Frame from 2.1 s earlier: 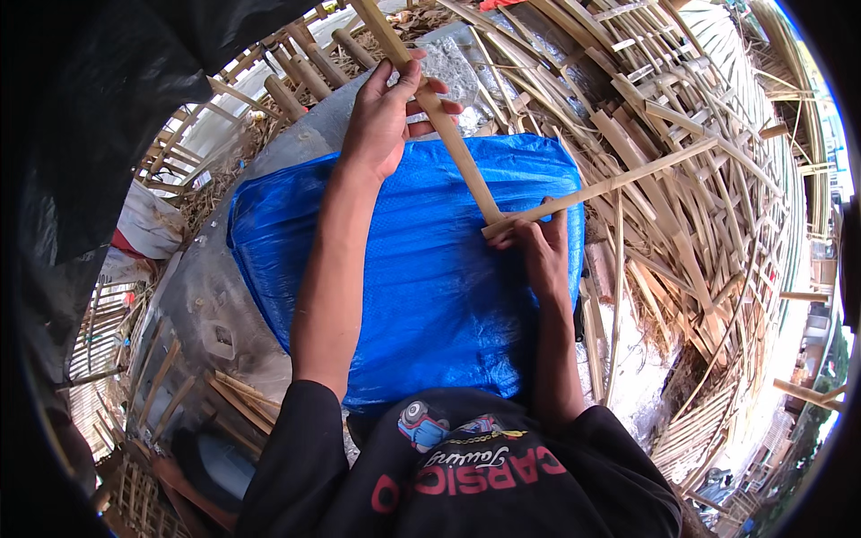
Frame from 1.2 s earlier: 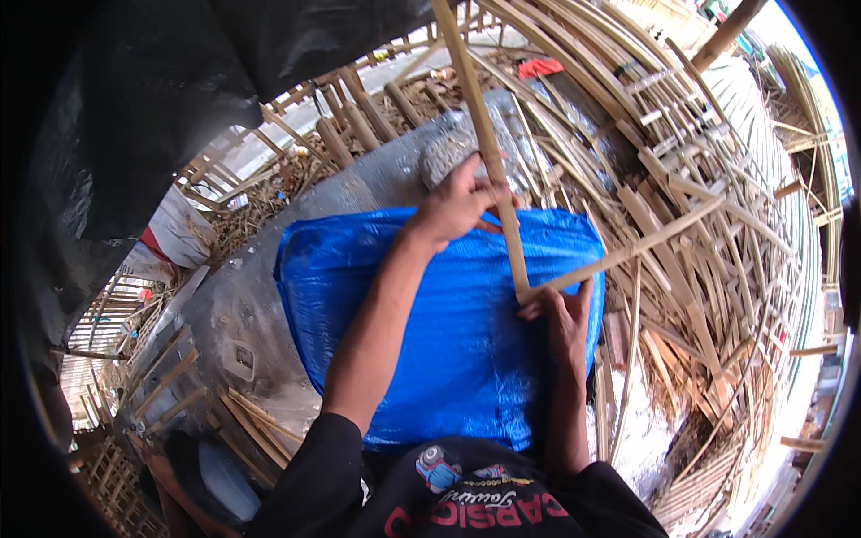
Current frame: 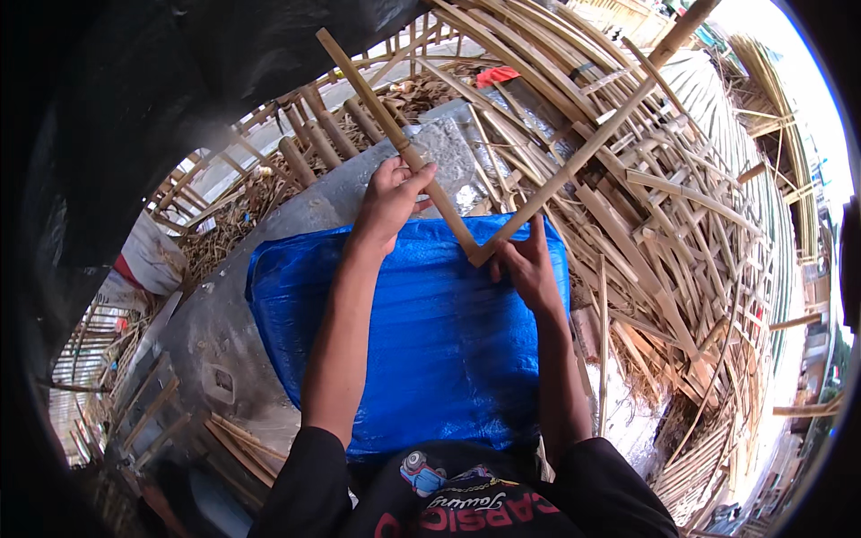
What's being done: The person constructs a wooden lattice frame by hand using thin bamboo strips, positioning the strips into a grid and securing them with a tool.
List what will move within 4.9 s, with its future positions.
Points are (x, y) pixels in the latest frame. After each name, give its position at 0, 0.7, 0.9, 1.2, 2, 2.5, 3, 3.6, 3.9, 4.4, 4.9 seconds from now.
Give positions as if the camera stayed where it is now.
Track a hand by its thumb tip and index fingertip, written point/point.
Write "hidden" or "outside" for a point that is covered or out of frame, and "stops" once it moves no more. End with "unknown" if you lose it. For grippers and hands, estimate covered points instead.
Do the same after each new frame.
pale flat bamboo strip: (405, 148) (403, 79) (413, 73) (408, 57) (421, 63) (435, 78) (446, 75) (448, 74) (431, 72) (393, 109) (404, 100)
tan flat bamboo strip: (572, 167) (462, 74) (474, 67) (500, 57) (526, 80) (577, 127) (594, 135) (587, 145) (598, 140) (479, 106) (506, 108)
left hand: (430, 165)/(426, 164) (453, 177)/(436, 153) (456, 177)/(442, 150) (458, 197)/(449, 162) (461, 201)/(455, 164) (469, 207)/(459, 181) (473, 215)/(461, 191) (481, 210)/(455, 199) (481, 210)/(453, 196) (449, 171)/(431, 176) (459, 179)/(446, 182)
right hand: (497, 239)/(515, 214) (430, 257)/(439, 223) (436, 251)/(445, 223) (568, 93)/(554, 71) (621, 33)/(608, 38) (640, 132)/(630, 141) (734, 145)/(706, 144) (720, 161)/(682, 174) (706, 130)/(634, 126) (501, 274)/(544, 284) (532, 134)/(543, 121)

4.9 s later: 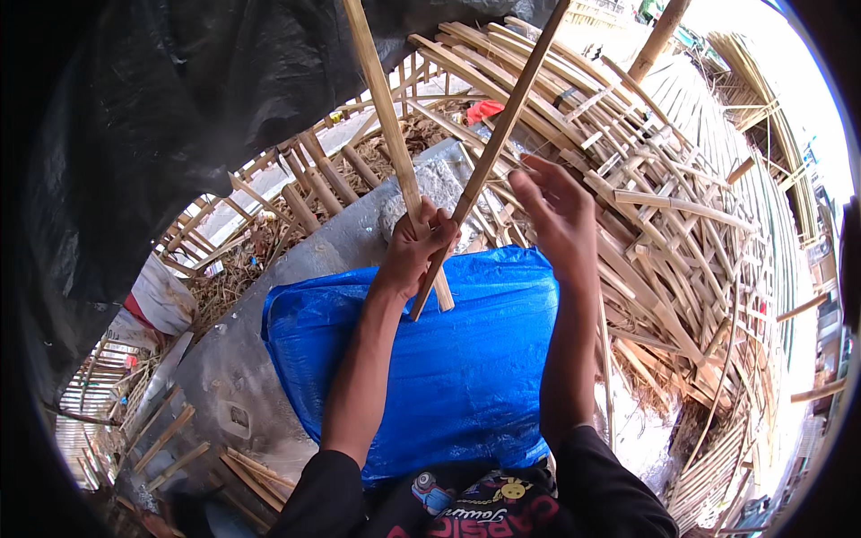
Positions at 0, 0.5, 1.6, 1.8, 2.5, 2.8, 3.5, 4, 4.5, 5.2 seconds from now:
pale flat bamboo strip: (398, 151) (371, 160) (448, 120) (450, 119) (448, 125) (449, 127) (456, 128) (455, 133) (472, 144) (471, 138)
tan flat bamboo strip: (491, 151) (442, 160) (602, 187) (604, 189) (607, 189) (607, 190) (619, 192) (622, 189) (639, 210) (652, 229)
left hand: (452, 222)/(441, 224) (434, 206)/(422, 222) (494, 274)/(461, 258) (495, 274)/(460, 258) (489, 274)/(459, 258) (490, 275)/(458, 257) (492, 275)/(465, 256) (492, 277)/(460, 256) (498, 276)/(472, 258) (491, 290)/(460, 265)
right hand: (514, 177)/(525, 161) (438, 286)/(437, 284) (722, 90)/(718, 88) (724, 98)/(719, 91) (725, 96)/(724, 98) (727, 99)/(728, 101) (725, 126)/(724, 123) (740, 128)/(732, 121) (764, 140)/(750, 123) (745, 186)/(740, 180)

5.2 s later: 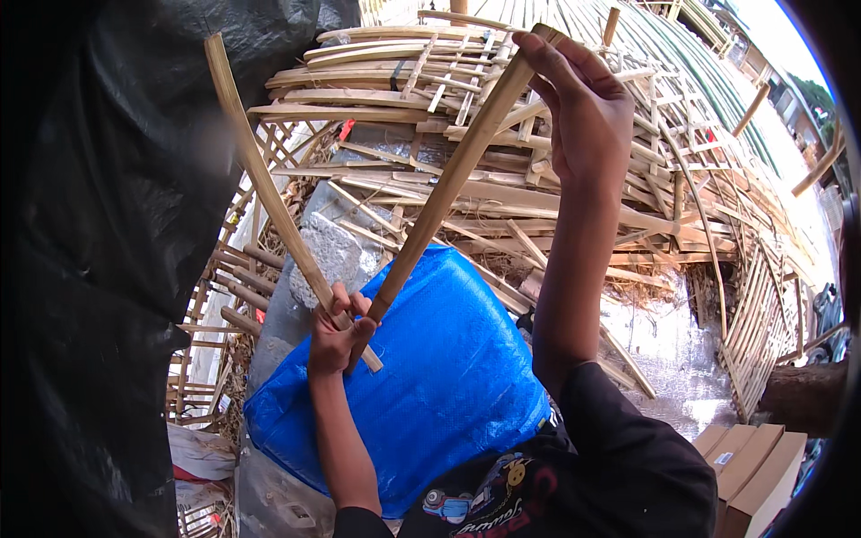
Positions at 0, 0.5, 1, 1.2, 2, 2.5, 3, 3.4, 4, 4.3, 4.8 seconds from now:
pale flat bamboo strip: (276, 213) (280, 209) (293, 235) (268, 268) (285, 256) (288, 256) (291, 259) (291, 261) stops
tan flat bamboo strip: (451, 182) (458, 193) (462, 225) (544, 179) (601, 278) (601, 278) (604, 271) (610, 263) (604, 286) stops
long narrow bamboo strip: (592, 323) (592, 323) (592, 323) (592, 323) (592, 323) (592, 323) (592, 323) (592, 323) (592, 323) (592, 323) (601, 285)
short pale bamboo strip: hidden hidden hidden hidden (629, 269) (629, 269) (636, 278) (645, 285) (628, 293) stops
left hand: (372, 323)/(342, 314) (378, 326)/(345, 317) (341, 281)/(344, 294) (279, 279)/(304, 298) (297, 276)/(312, 304) (301, 277)/(315, 303) (301, 275)/(317, 301) (301, 278)/(314, 305) (302, 278)/(315, 305) stops
right hand: (541, 45)/(537, 43) (551, 61)/(551, 53) (613, 49)/(602, 35) (722, 136)/(719, 123) (593, 292)/(602, 282) (623, 276)/(626, 268) (622, 273)/(621, 274) (624, 269)/(621, 270) (618, 284)/(623, 273) (573, 296)/(585, 288) (559, 300)/(575, 287)

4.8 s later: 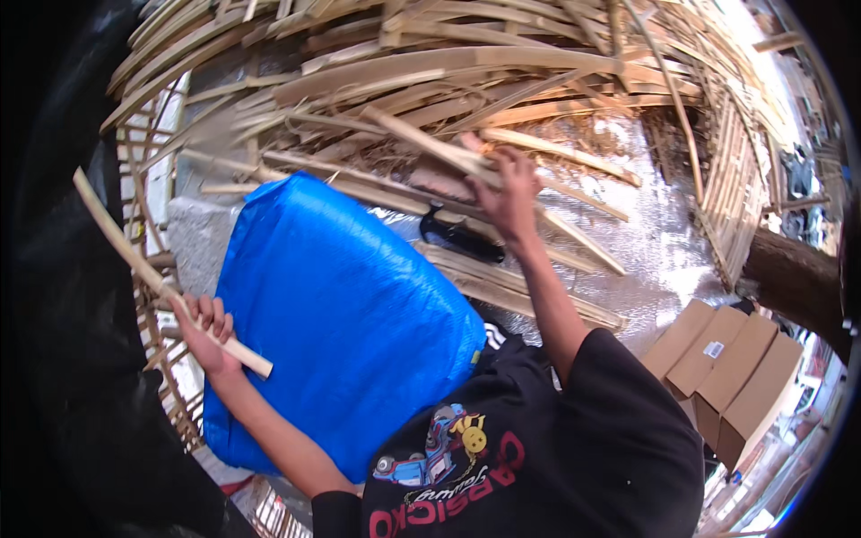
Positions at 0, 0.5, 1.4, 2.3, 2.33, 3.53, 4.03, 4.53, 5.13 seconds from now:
pale flat bamboo strip: (159, 285) (162, 282) (165, 283) (165, 280) (165, 281) (186, 313) stops
long narrow bamboo strip: (500, 184) (481, 197) stops
bamboo strip with a knot stub: (390, 188) (390, 188) (407, 157) (373, 164) (374, 164) (277, 141) (226, 263) (225, 280) (202, 285)
left hand: (172, 298)/(195, 316) (171, 295)/(196, 314) (175, 293)/(200, 311) (175, 293)/(204, 309) (175, 293)/(204, 309) (185, 295)/(182, 263) (172, 308)/(171, 283) (171, 324)/(164, 290) (201, 306)/(181, 283)
right hand: (471, 180)/(491, 159) (462, 224)/(476, 211) (564, 166)/(554, 157) (533, 195)/(542, 154) (533, 194)/(541, 154) (538, 162)/(522, 155) (493, 176)/(479, 147) (470, 193)/(470, 143) (249, 334)/(213, 317)

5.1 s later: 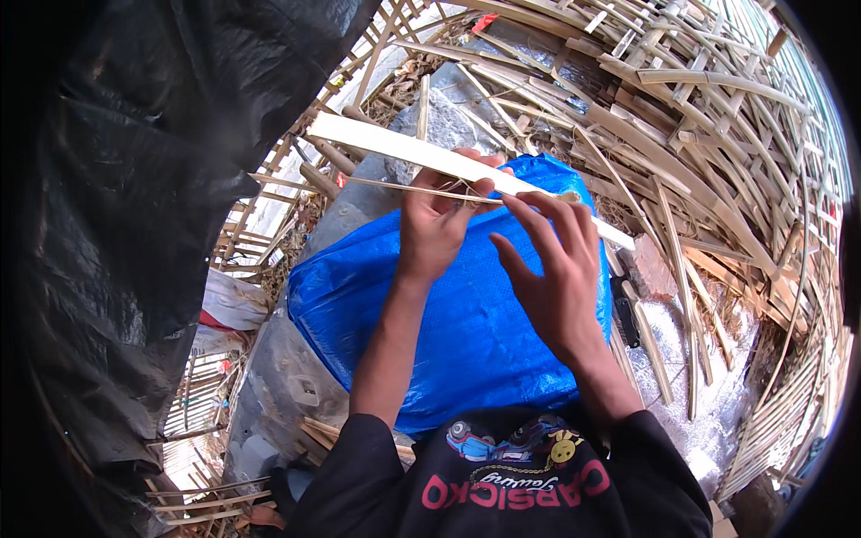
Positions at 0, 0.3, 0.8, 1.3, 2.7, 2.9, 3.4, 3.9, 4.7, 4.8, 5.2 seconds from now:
bamboo strip with a knot stub: (482, 172) (485, 172) (518, 177) (517, 169) (392, 135) (386, 139) (379, 147) stops
black hammer multi-tool: (626, 319) (626, 319) (626, 319) (626, 319) (623, 314) (623, 309) (627, 302) (635, 302) (632, 301) (625, 294) (601, 297)
left hand: (491, 186)/(480, 154) (497, 183)/(486, 156) (471, 168)/(473, 157) (436, 162)/(444, 157) (315, 154)/(312, 139) (317, 155)/(311, 142) (332, 152)/(325, 139) (337, 153)/(332, 139) (351, 149)/(345, 138) stops
right hand: (511, 242)/(516, 204) (513, 207)/(512, 198) (554, 209)/(560, 216) (575, 211)/(585, 224) (617, 334)/(636, 327) (622, 332)/(635, 330) (625, 311)/(613, 317) (648, 303)/(628, 312) (642, 317)/(618, 309) (640, 308)/(609, 307) (621, 303)/(603, 324)

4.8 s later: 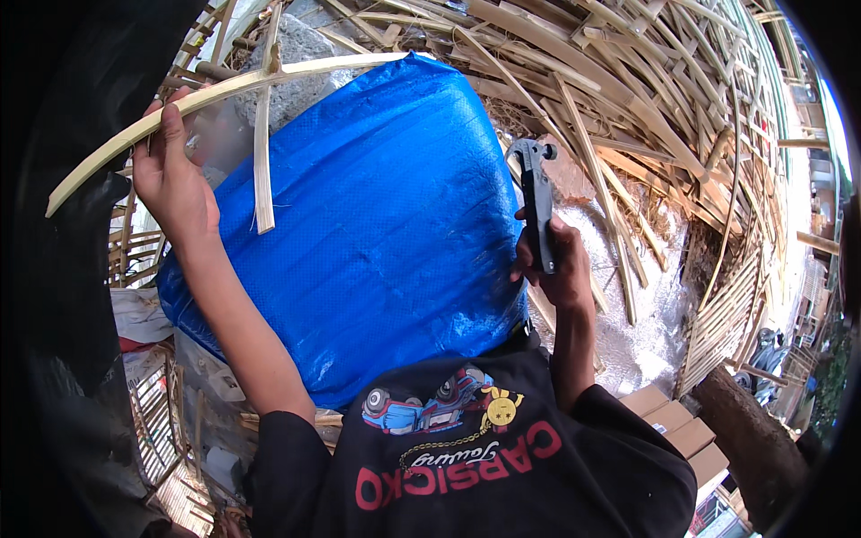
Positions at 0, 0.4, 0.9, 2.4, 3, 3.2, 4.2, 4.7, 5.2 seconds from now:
bamboo strip with a knot stub: (209, 95) (208, 98) (215, 95) (255, 107) stops
black hammer multi-tool: (537, 204) (508, 212) (502, 212) (509, 212) (488, 220) (486, 219) (478, 221) (474, 221) (469, 216)
left hand: (170, 112)/(167, 102) (172, 111)/(171, 101) (175, 111)/(174, 102) (455, 173)/(397, 177) (482, 156)/(481, 179) (474, 158)/(479, 179) (464, 157)/(472, 181) (449, 157)/(464, 183) (429, 150)/(451, 174)
right hand: (557, 218)/(518, 220) (532, 215)/(514, 241) (520, 221)/(513, 247) (526, 222)/(527, 243) (504, 246)/(502, 242) (502, 247)/(500, 244) (497, 245)/(502, 235) (509, 242)/(514, 237) (527, 236)/(525, 234)

